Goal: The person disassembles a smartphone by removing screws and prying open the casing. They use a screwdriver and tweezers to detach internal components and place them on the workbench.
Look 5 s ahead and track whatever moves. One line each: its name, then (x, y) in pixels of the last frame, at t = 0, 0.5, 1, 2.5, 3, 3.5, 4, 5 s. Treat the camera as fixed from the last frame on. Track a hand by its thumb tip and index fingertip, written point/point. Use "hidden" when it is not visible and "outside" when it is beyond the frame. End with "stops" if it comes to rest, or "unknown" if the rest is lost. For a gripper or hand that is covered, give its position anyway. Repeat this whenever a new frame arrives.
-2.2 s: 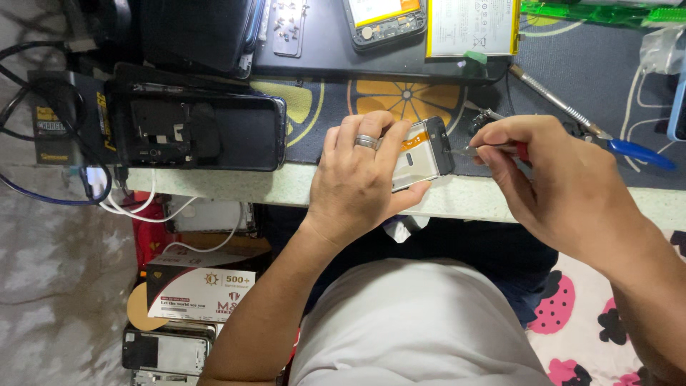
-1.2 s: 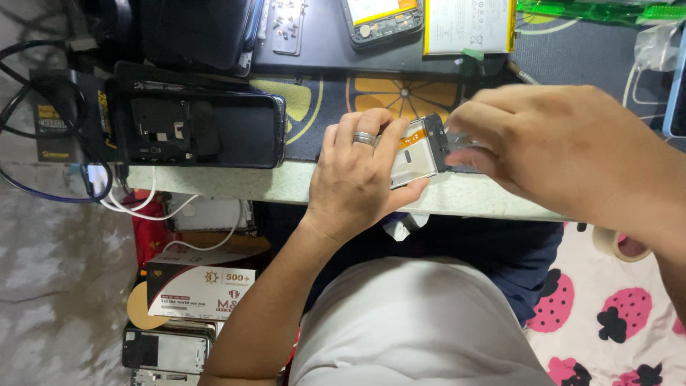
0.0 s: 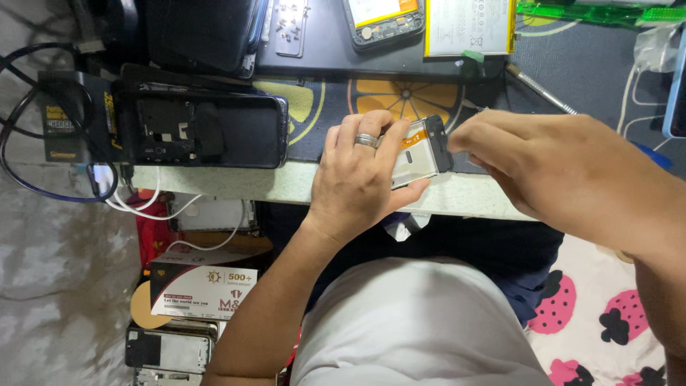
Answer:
opened smartphone with orange flex cable: (388, 158) (389, 153) (398, 156) (503, 179) (475, 173) (405, 157) stops
silver screwdriver with red cap: hidden (539, 157) (531, 169) hidden outside (606, 61) stops
metal craft knife with brass tip: (549, 96) (549, 96) (549, 96) (549, 96) (549, 96) (549, 96) (549, 96) (603, 193)
small black plastic speaker cover: (439, 144) (441, 141) (448, 122) (558, 174) (530, 169) (458, 148) stops
left hand: (425, 183)/(404, 122) (427, 174)/(422, 133) (469, 161)/(466, 153) (548, 218)/(539, 157) (514, 217)/(503, 160) (454, 192)/(442, 135) (451, 184)/(443, 133) (452, 185)/(439, 132)
right hand: (476, 168)/(470, 144) (542, 157)/(562, 146) (539, 171)/(555, 169) (634, 114)/(634, 104) (659, 153)/(668, 146) (583, 155)/(587, 145) (685, 125)/outside (568, 185)/(575, 175)

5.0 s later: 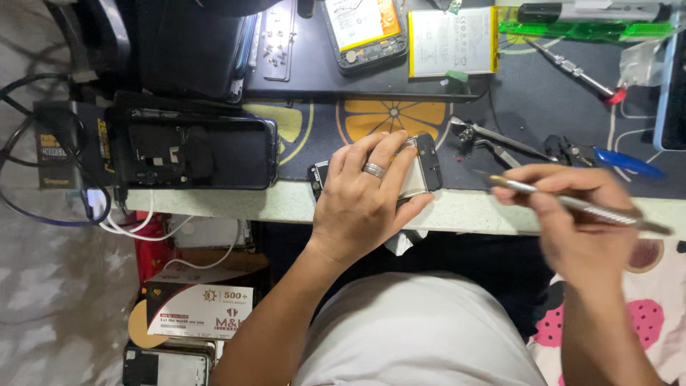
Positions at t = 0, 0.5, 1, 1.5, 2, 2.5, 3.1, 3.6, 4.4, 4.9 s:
metal craft knife with brass tip: (577, 204) (501, 231) (480, 241) (468, 244) (435, 253) (420, 253) (421, 203) (439, 253) (467, 260) (523, 243)
left hand: (427, 199)/(410, 147) (427, 199)/(407, 148) (425, 199)/(408, 148) (423, 199)/(408, 149) (408, 202)/(409, 150) (400, 203)/(406, 149) (394, 179)/(403, 147) (402, 186)/(404, 146) (428, 196)/(407, 143) (430, 192)/(409, 140)
right hand: (540, 196)/(545, 186) (469, 215)/(477, 205) (452, 221)/(460, 212) (442, 221)/(450, 210) (426, 223)/(430, 217) (422, 242)/(421, 214) (408, 248)/(413, 220) (438, 254)/(429, 228) (451, 236)/(448, 226) (509, 213)/(504, 203)

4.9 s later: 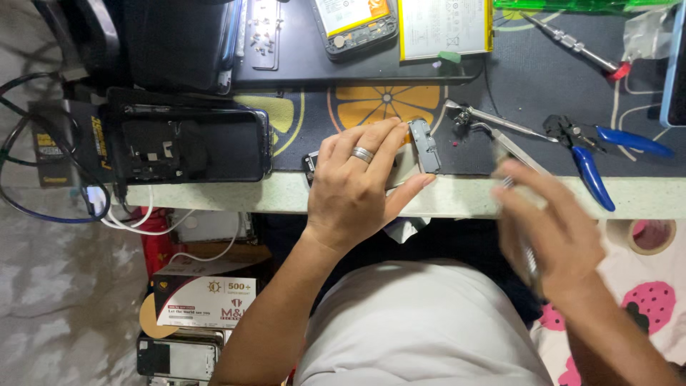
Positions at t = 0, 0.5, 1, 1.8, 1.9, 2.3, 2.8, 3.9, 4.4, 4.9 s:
opened smartphone with orange flex cable: (373, 161) (371, 160) (368, 160) (367, 163) (364, 166) (367, 168) (362, 170) (368, 167) (362, 169) (360, 170)
metal craft knife with brass tip: (520, 227) (589, 88) (585, 96) stops
curved silver tweezers: (520, 154) (520, 154) (520, 154) (520, 154) (520, 154) (520, 154) (520, 154) (515, 150) (494, 159) (465, 153)
small black plastic speaker cover: (426, 147) (424, 146) (421, 146) (535, 89) (539, 86) (535, 74) (536, 80) stops
left hand: (427, 178)/(403, 124) (428, 180)/(399, 123) (426, 181)/(396, 125) (418, 188)/(400, 131) (411, 193)/(399, 135) (399, 171)/(397, 141) (391, 164)/(384, 153) (394, 162)/(387, 154) (393, 164)/(382, 155) (392, 166)/(380, 159)
right hand: (509, 197)/(502, 187) (607, 129)/(613, 113) (438, 168)/(450, 142) (536, 110)/(546, 92) (546, 107)/(553, 90) (540, 99)/(547, 87) (436, 174)/(431, 147) (522, 149)/(534, 137) (489, 162)/(495, 152) (455, 156)/(461, 140)

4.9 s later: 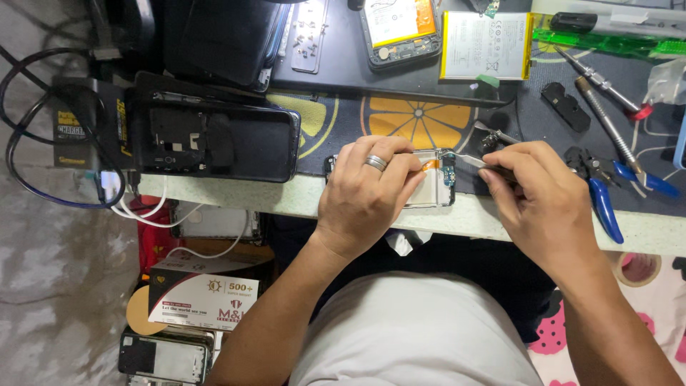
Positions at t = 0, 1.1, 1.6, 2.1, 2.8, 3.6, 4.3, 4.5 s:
curved silver tweezers: (497, 172) (498, 170) (495, 167) (494, 155) (488, 210) (485, 214) (491, 218) (492, 218)
right hand: (483, 173)/(491, 158) (484, 170)/(488, 155) (483, 170)/(485, 154) (492, 164)/(496, 150) (492, 220)/(493, 206) (487, 224)/(481, 204) stops

